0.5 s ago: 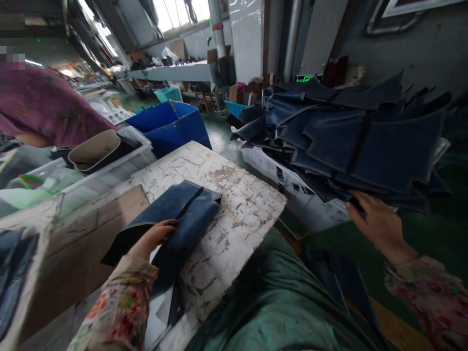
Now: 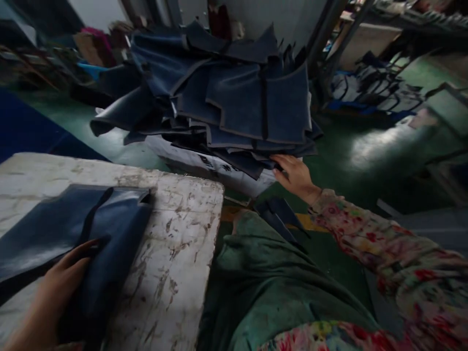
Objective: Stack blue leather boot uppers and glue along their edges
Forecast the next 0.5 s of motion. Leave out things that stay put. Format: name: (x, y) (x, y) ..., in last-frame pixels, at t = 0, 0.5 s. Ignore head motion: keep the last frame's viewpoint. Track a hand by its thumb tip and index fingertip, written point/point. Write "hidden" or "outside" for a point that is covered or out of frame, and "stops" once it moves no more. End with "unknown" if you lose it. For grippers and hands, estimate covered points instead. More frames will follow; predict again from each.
blue leather boot upper: (77, 288) (126, 220)

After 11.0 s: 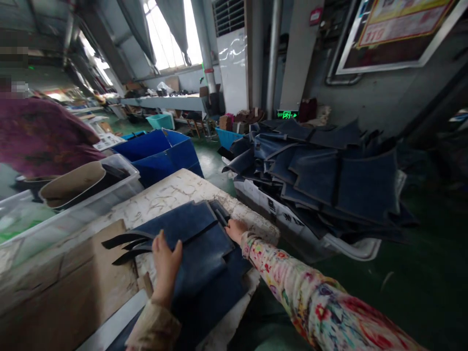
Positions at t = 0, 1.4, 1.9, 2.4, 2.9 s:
blue leather boot upper: (196, 249) (180, 263) hidden hidden hidden
blue leather boot upper: hidden hidden (137, 272) (192, 266) (194, 265)
left hand: (183, 241)/(171, 233) (217, 250)/(217, 230) unknown

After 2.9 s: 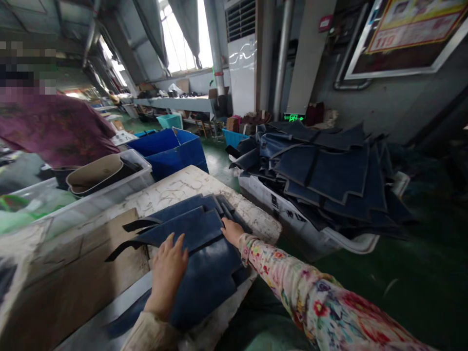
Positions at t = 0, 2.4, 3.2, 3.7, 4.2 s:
blue leather boot upper: (200, 252) (188, 279) hidden hidden hidden
blue leather boot upper: hidden (164, 206) (189, 228) (179, 228) (179, 228)
right hand: (222, 229)/(222, 223) (205, 207)/(209, 216) (209, 224)/(214, 226) (262, 141)/(262, 131) (276, 105)/(279, 107)

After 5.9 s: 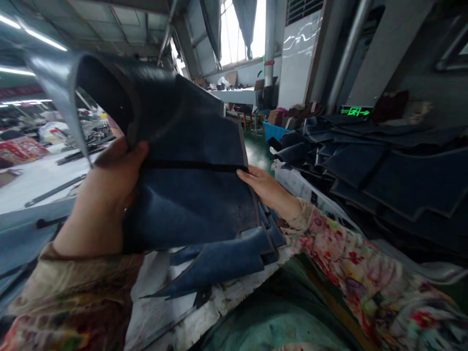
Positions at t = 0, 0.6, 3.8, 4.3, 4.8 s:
blue leather boot upper: (186, 166) (220, 231) (208, 238) stops
blue leather boot upper: hidden hidden (192, 172) (206, 205) (208, 204)
left hand: (157, 151)/(157, 141) (205, 228)/(200, 221) (154, 166)/(165, 179) (201, 212)/(202, 206) (229, 222)/(225, 212)
right hand: (236, 174)/(230, 173) (246, 225)/(250, 226) (230, 164)/(228, 172) (231, 202)/(232, 206) (236, 198)/(239, 200)

